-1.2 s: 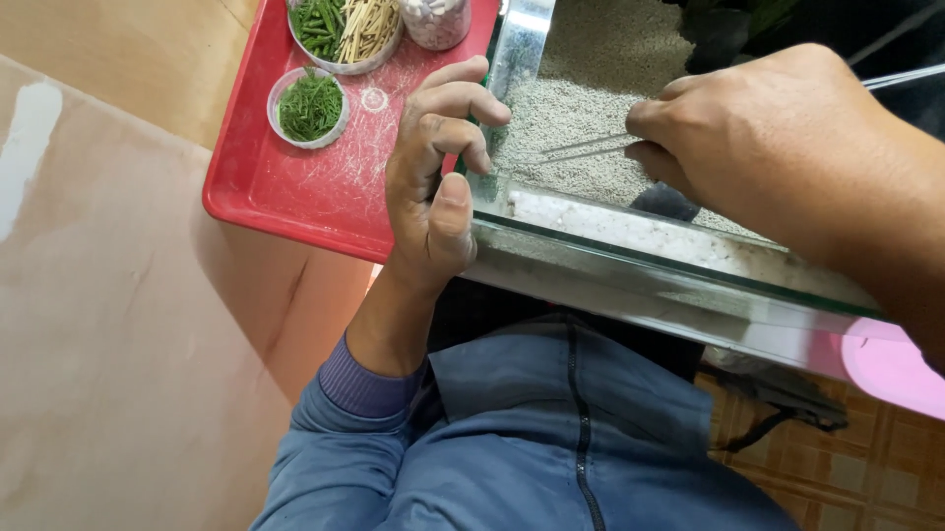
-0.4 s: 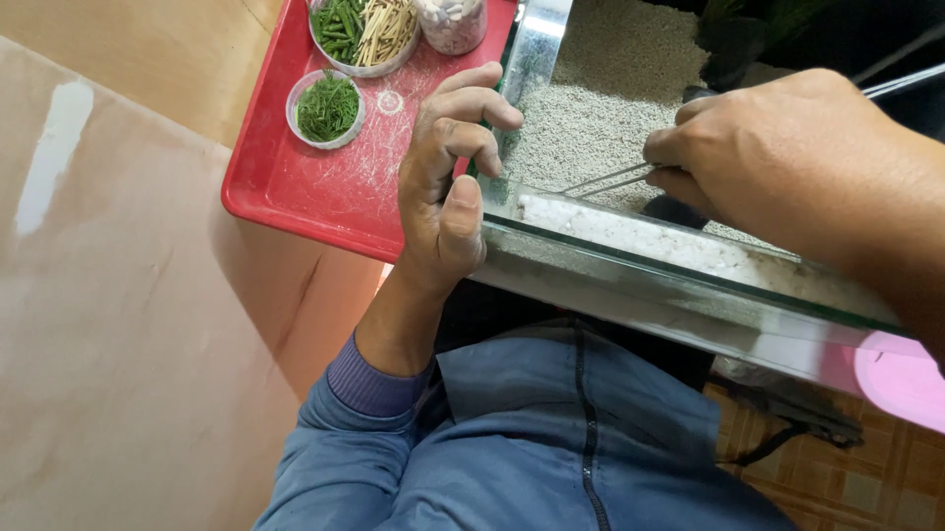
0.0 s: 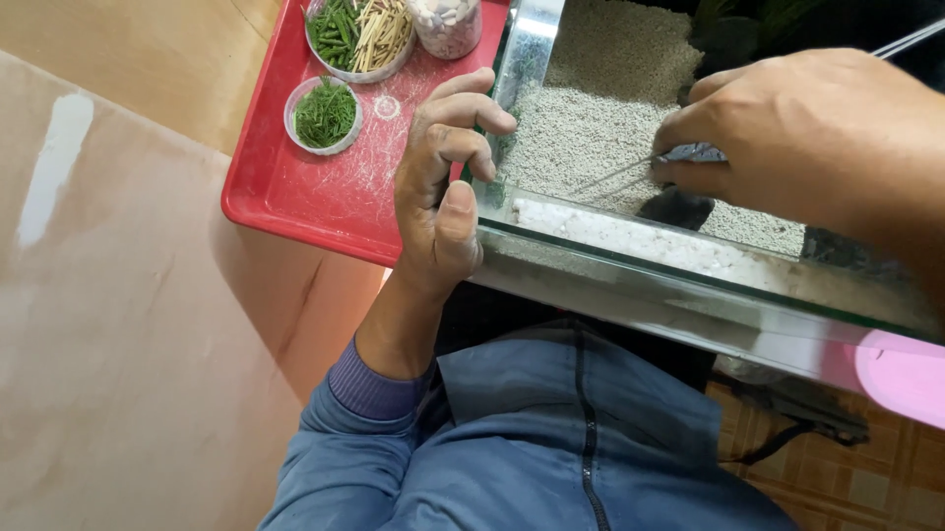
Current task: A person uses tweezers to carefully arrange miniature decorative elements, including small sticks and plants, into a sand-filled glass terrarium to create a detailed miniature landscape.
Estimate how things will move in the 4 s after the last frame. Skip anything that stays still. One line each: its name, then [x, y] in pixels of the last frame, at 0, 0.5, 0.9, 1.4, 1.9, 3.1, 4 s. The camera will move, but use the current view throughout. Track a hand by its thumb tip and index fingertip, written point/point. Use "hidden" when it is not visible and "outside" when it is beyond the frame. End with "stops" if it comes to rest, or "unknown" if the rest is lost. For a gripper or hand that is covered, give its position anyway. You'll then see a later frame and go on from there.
long metal tweezers: [644, 168] [660, 164] [664, 159] [662, 151] [656, 153] [669, 150] [728, 48]
left hand: [461, 183]/[486, 182] [461, 181]/[486, 182] [460, 182]/[485, 182] [458, 182]/[485, 181] [323, 32]/[336, 30] outside outside
right hand: [664, 173]/[692, 169] [680, 176]/[709, 156] [684, 162]/[732, 133] [684, 160]/[731, 129] [689, 156]/[728, 123] [686, 163]/[752, 134] [740, 75]/[752, 54]

